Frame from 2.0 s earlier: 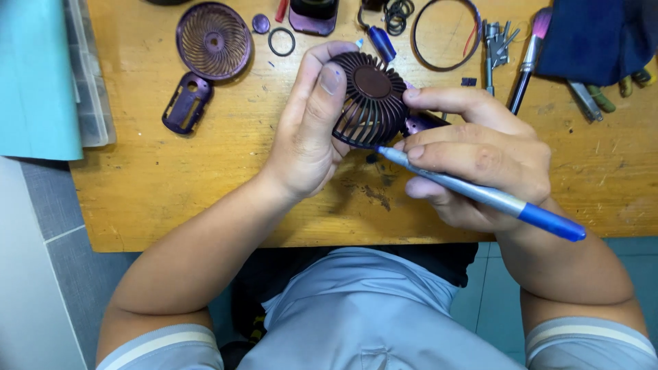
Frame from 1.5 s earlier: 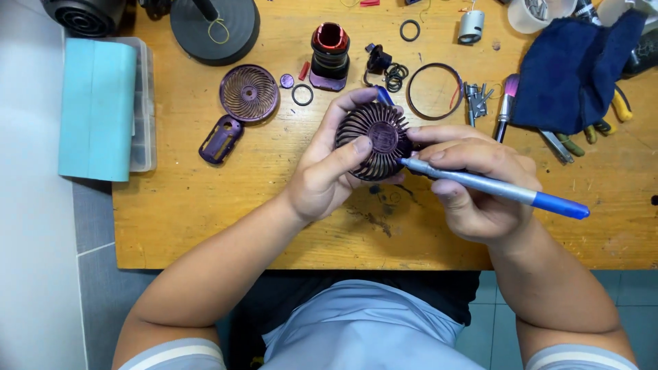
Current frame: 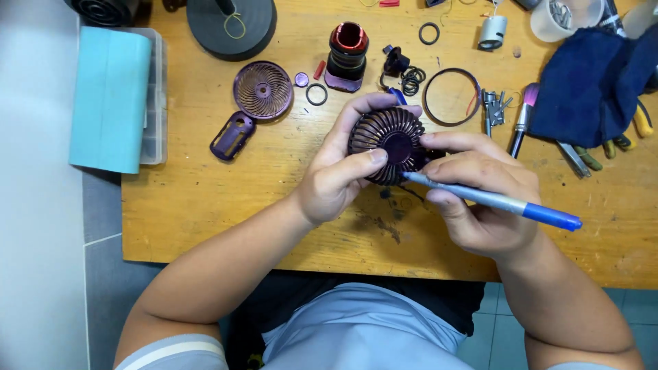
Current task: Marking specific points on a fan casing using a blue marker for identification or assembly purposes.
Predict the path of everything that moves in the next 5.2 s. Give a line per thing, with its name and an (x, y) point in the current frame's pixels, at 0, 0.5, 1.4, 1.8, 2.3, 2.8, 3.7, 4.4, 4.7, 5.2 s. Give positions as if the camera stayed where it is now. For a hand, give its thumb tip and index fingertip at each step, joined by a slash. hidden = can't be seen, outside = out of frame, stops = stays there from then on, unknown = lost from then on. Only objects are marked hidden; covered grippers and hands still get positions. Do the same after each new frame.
blue and silver marker: (491, 200) (492, 204) (485, 207) (492, 206) (501, 203) (500, 209) (492, 215) (483, 215) (476, 219) (470, 221)
left hand: (381, 156)/(393, 103) (379, 157)/(391, 103) (375, 153)/(385, 99) (377, 148)/(385, 96) (383, 138)/(389, 101) (378, 135)/(387, 103) (376, 130)/(383, 104) (372, 125)/(382, 106) stops
right hand: (433, 193)/(431, 179) (433, 198)/(430, 181) (426, 202)/(425, 184) (435, 202)/(431, 181) (447, 199)/(441, 176) (444, 201)/(442, 176) (434, 206)/(430, 183) (429, 206)/(427, 182) (424, 210)/(421, 186) (419, 213)/(415, 190)

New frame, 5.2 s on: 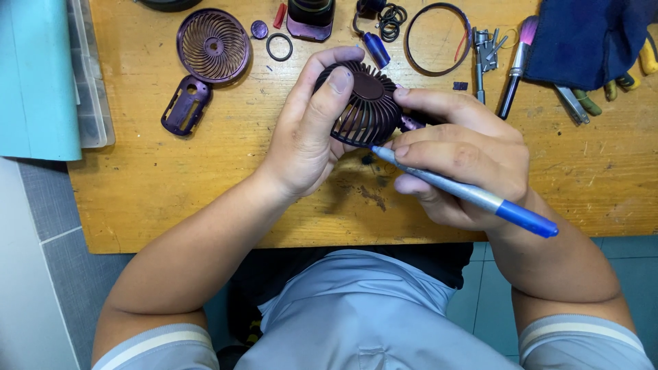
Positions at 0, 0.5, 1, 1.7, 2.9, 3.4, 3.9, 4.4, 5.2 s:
blue and silver marker: (464, 190) (494, 171) (492, 179) (490, 170) (486, 171) (488, 169) (486, 167) (481, 168) (480, 175)
left hand: (344, 75)/(357, 58) (351, 84)/(359, 52) (340, 95)/(355, 49) (348, 116)/(360, 48) (347, 128)/(360, 50) (344, 125)/(358, 49) (344, 121)/(359, 50) (340, 117)/(352, 45) (340, 113)/(353, 44)
right hand: (404, 186)/(399, 158) (430, 167)/(424, 141) (428, 175)/(420, 140) (423, 167)/(418, 138) (419, 167)/(414, 144) (419, 166)/(413, 146) (420, 168)/(413, 146) (416, 171)/(409, 147) (416, 174)/(410, 147)

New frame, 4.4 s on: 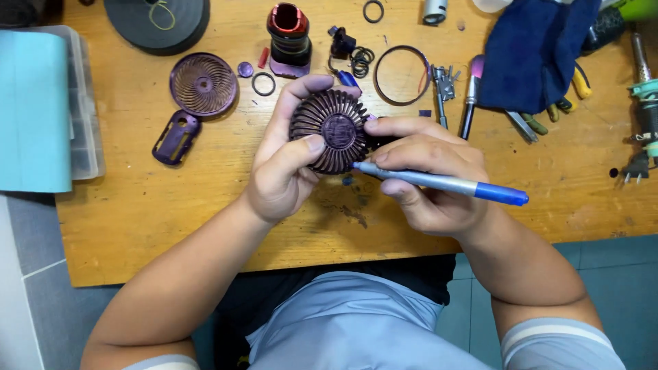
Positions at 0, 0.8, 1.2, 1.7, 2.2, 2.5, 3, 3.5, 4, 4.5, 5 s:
purple fan casing with handle: (333, 131) (333, 131) (344, 131) stops
blue and silver marker: (440, 182) (439, 188) (459, 181) (462, 180) (461, 184) (457, 183) (456, 185) (455, 189) (452, 190) (453, 193) (450, 195)
left hand: (318, 143)/(326, 83) (319, 140)/(327, 82) (326, 119)/(338, 79) (321, 116)/(339, 86) (324, 115)/(341, 85) (326, 116)/(341, 86) (319, 114)/(338, 86) (320, 112)/(337, 86) (317, 111)/(336, 86) (315, 109)/(336, 89) (313, 106)/(333, 94)
right hand: (386, 187)/(380, 167) (386, 189)/(381, 167) (405, 183)/(398, 156) (405, 183)/(400, 156) (407, 183)/(398, 160) (405, 182)/(399, 161) (403, 187)/(395, 161) (402, 187)/(395, 162) (401, 188)/(394, 162) (402, 190)/(396, 163) (397, 193)/(393, 164)

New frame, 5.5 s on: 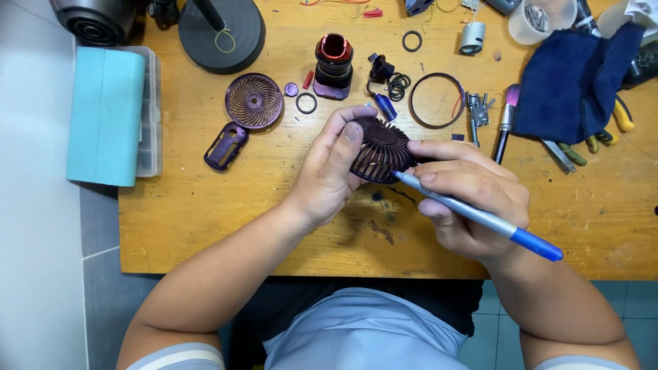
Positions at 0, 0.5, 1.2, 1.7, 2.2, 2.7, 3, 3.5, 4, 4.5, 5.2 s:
blue and silver marker: (477, 215) (473, 213) (469, 219) (471, 218) (478, 219) (476, 221) (466, 225) (460, 227) (466, 224) (477, 218) (475, 219)
left hand: (356, 125)/(374, 113) (355, 125)/(371, 114) (354, 124)/(371, 116) (353, 127)/(371, 114) (358, 131)/(370, 113) (363, 139)/(374, 115) (363, 136)/(373, 115) (360, 133)/(373, 115) (363, 135)/(374, 114) (368, 138)/(381, 111) (365, 145)/(382, 106)
right hand: (426, 209)/(421, 186) (422, 208)/(419, 184) (416, 212)/(411, 188) (419, 213)/(415, 188) (424, 212)/(419, 189) (424, 215)/(420, 191) (419, 217)/(413, 194) (410, 220)/(407, 195) (416, 218)/(412, 195) (424, 210)/(422, 188) (421, 215)/(415, 194)

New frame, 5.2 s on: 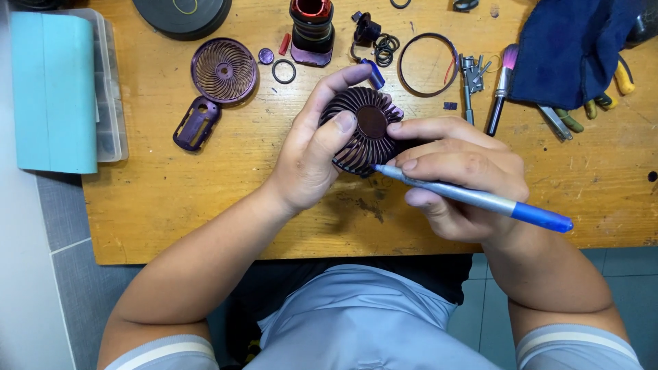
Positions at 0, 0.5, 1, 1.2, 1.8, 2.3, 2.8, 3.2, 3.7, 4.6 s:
purple fan casing with handle: (363, 131) (363, 130) (363, 130) (362, 130) (361, 130) (362, 132) (363, 132) (335, 103) (346, 85) (326, 111)
blue and silver marker: (472, 196) (467, 198) (466, 196) (470, 194) (465, 197) (467, 192) (495, 173) (456, 133) (474, 116) (442, 176)
left hand: (350, 117)/(367, 71) (349, 115)/(366, 73) (350, 120)/(366, 71) (349, 125)/(364, 70) (348, 126)/(365, 71) (349, 130)/(365, 71) (343, 135)/(364, 68) (303, 98)/(331, 37) (298, 81)/(324, 17) (337, 121)/(349, 83)
right hand: (412, 194)/(406, 171) (408, 195)/(402, 173) (407, 191)/(404, 168) (410, 189)/(405, 166) (405, 199)/(399, 171) (407, 187)/(403, 163) (442, 170)/(434, 141) (395, 157)/(433, 111) (417, 123)/(454, 86) (387, 183)/(417, 165)

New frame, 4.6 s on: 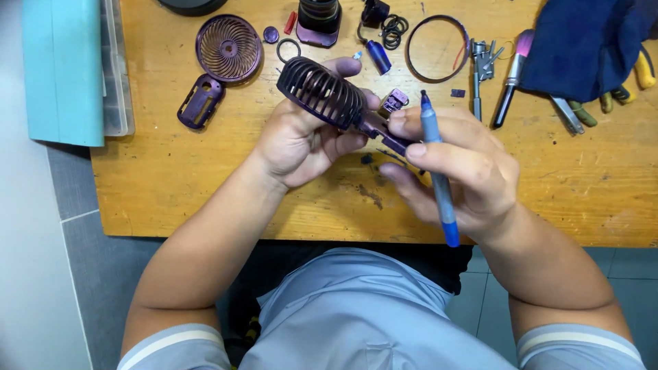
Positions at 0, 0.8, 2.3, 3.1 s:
purple fan casing with handle: (327, 97) (359, 98) (349, 85) (350, 90)
blue and silver marker: (439, 168) (464, 184) (479, 87) (533, 98)
left hand: (339, 107)/(354, 69) (348, 143)/(371, 118) (325, 89)/(331, 32) (351, 55)/(358, 36)
right hand: (384, 172)/(414, 155) (426, 173)/(445, 173) (445, 74)/(467, 47) (512, 55)/(516, 27)

